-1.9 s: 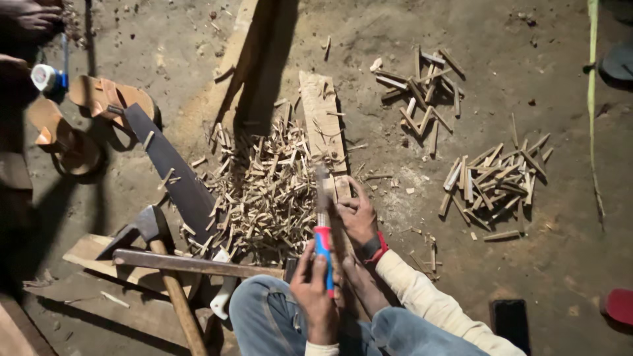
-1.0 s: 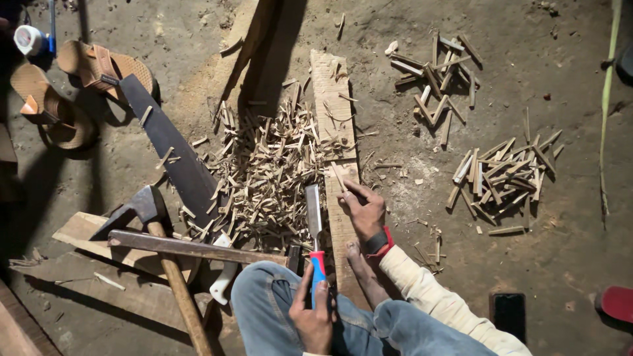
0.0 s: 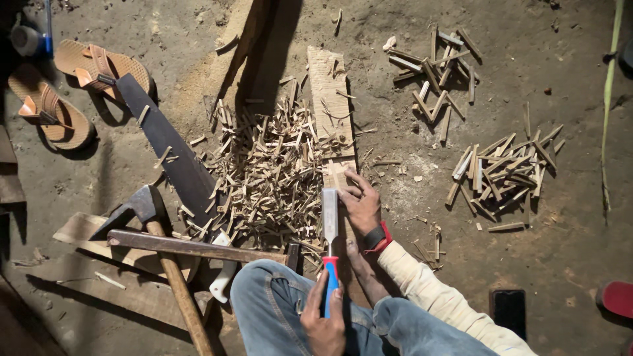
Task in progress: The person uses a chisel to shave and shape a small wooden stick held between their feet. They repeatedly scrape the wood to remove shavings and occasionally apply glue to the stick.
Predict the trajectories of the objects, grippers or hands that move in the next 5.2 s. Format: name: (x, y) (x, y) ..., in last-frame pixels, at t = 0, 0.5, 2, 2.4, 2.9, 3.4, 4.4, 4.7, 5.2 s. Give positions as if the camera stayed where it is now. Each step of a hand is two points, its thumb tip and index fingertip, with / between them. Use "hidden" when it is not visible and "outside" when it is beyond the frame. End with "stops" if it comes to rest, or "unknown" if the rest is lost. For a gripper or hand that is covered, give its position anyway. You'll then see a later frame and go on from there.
chisel with blue and red handle: (330, 254) (314, 254) (335, 256) (334, 257) (334, 257) (329, 219) (329, 253) (331, 256) (331, 220)
left hand: (336, 290)/(324, 270) (323, 289)/(311, 271) (341, 291)/(330, 273) (340, 291)/(329, 274) (339, 291)/(329, 274) (335, 253)/(326, 238) (336, 290)/(325, 268) (338, 292)/(326, 271) (337, 254)/(328, 236)

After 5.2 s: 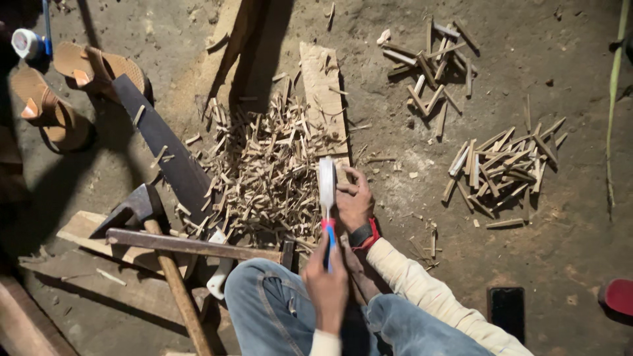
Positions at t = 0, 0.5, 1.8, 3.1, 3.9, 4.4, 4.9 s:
chisel with blue and red handle: (328, 217) (326, 249) (316, 245) (329, 244) (329, 228) (328, 211) (300, 207)
left hand: (334, 251)/(326, 233) (331, 278)/(321, 260) (318, 280)/(310, 260) (331, 273)/(323, 254) (330, 254)/(321, 236) (333, 237)/(325, 221) (304, 241)/(294, 222)
right hand: (332, 190)/(347, 171) (331, 190)/(344, 168) (334, 187)/(336, 173) (333, 190)/(347, 166) (333, 187)/(345, 163) (334, 173)/(350, 145) (329, 179)/(341, 157)

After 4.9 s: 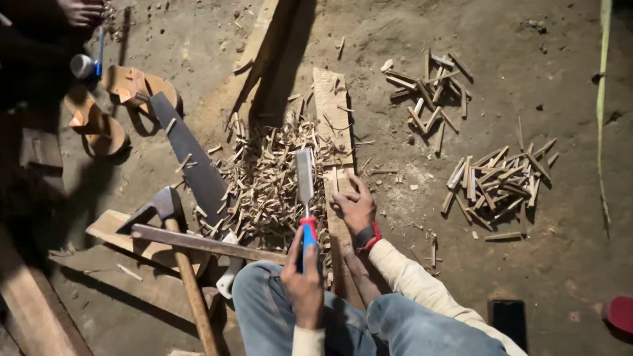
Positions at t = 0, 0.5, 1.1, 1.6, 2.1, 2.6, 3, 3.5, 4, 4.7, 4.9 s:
chisel with blue and red handle: (308, 216) (332, 244) (333, 219) (330, 235) (335, 214) (315, 240) (329, 246) (331, 255) (330, 241) (334, 212) (323, 214)
left hand: (310, 248)/(301, 230) (335, 272)/(326, 256) (336, 239)/(329, 227) (331, 259)/(326, 244) (337, 233)/(330, 221) (316, 266)/(310, 249) (328, 275)/(323, 258) (331, 286)/(324, 268) (332, 268)/(326, 253) (335, 234)/(330, 223) (326, 247)/(318, 230)
right hand: (336, 194)/(348, 173) (337, 199)/(352, 177) (345, 201)/(354, 174) (336, 200)/(354, 177) (342, 196)/(352, 168) (344, 190)/(344, 180) (343, 203)/(344, 194) (341, 205)/(339, 198) (339, 202)/(338, 196) (341, 189)/(340, 181) (337, 191)/(336, 186)

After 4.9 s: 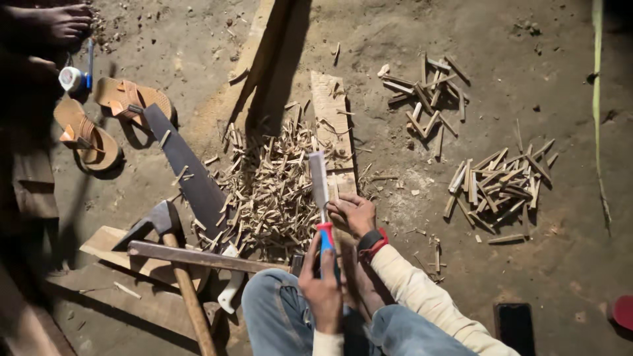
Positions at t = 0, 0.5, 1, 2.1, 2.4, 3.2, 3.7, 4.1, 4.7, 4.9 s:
chisel with blue and red handle: (323, 222) (332, 249) (336, 250) (334, 221) (314, 224) (321, 258) (321, 259) (322, 257) (325, 256) (328, 256)
small wooden stick: (336, 191) hidden hidden hidden (337, 194) (357, 189) (485, 169) stops
small wooden stick: (438, 141) (438, 141) (438, 141) (438, 141) (438, 141) (438, 141) (438, 141) (438, 141) (440, 152) (394, 184)
left hand: (327, 255)/(319, 238) (333, 280)/(326, 261) (336, 279)/(331, 262) (335, 247)/(329, 235) (315, 255)/(309, 238) (332, 289)/(315, 271) (331, 289)/(314, 268) (334, 287)/(315, 266) (338, 286)/(320, 267) (340, 285)/(322, 265)
right hand: (336, 197)/(335, 192) (340, 204)/(333, 202) (338, 203)/(331, 204) (336, 193)/(334, 189) (337, 196)/(330, 197) (359, 209)/(355, 209) (456, 205)/(453, 200) (431, 158)/(439, 152) (439, 161)/(441, 160) (399, 201)/(398, 194)

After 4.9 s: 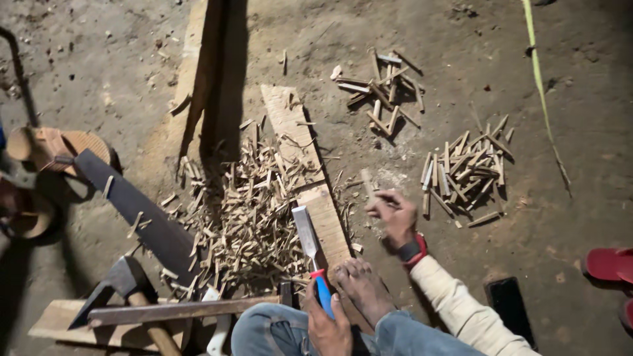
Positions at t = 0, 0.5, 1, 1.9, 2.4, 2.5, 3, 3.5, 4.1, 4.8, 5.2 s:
chisel with blue and red handle: (315, 269) (318, 266) (316, 265) (328, 281) (332, 282) (332, 282) (333, 281) stops
small wooden stick: (369, 187) (320, 200) (319, 200) (310, 202) stops
left hand: (334, 296)/(311, 280) (336, 293)/(313, 277) (331, 296)/(313, 278) (342, 317)/(323, 296) (343, 317)/(328, 296) (343, 318)/(329, 296) (347, 316)/(330, 296) (346, 316)/(330, 296) (346, 316)/(331, 295) (346, 317)/(331, 296) (348, 308)/(333, 292)
right hand: (375, 199)/(373, 192) (328, 213)/(329, 201) (329, 212)/(325, 201) (324, 216)/(321, 209) (321, 216)/(320, 209) (320, 216)/(319, 209) (322, 215)/(321, 209) (323, 215)/(321, 210) (321, 217)/(320, 211) (321, 216)/(322, 209) (319, 218)/(327, 202)

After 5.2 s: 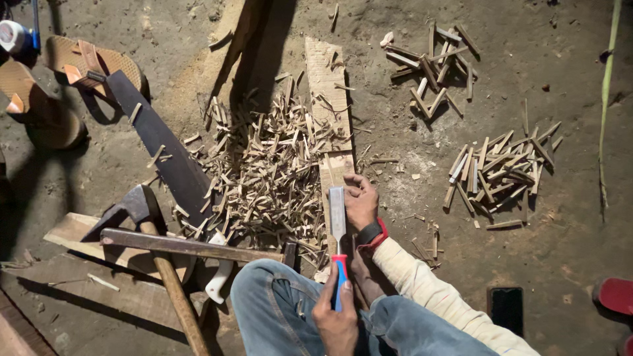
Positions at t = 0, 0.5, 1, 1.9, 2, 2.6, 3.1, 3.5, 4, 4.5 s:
chisel with blue and red handle: (339, 253) (330, 244) (327, 211) (306, 239) (307, 239) (313, 240) (321, 250) (333, 254) stops
left hand: (345, 282)/(334, 264) (335, 274)/(324, 255) (335, 239)/(326, 224) (316, 271)/(305, 252) (315, 268)/(301, 249) (323, 271)/(310, 254) (330, 284)/(315, 263) (341, 291)/(327, 267) (340, 289)/(326, 266) (337, 286)/(325, 266)
right hand: (333, 190)/(344, 177) (336, 180)/(343, 173) (334, 183)/(340, 180) (350, 176)/(345, 167) (348, 175)/(344, 166) (337, 187)/(344, 170) stops

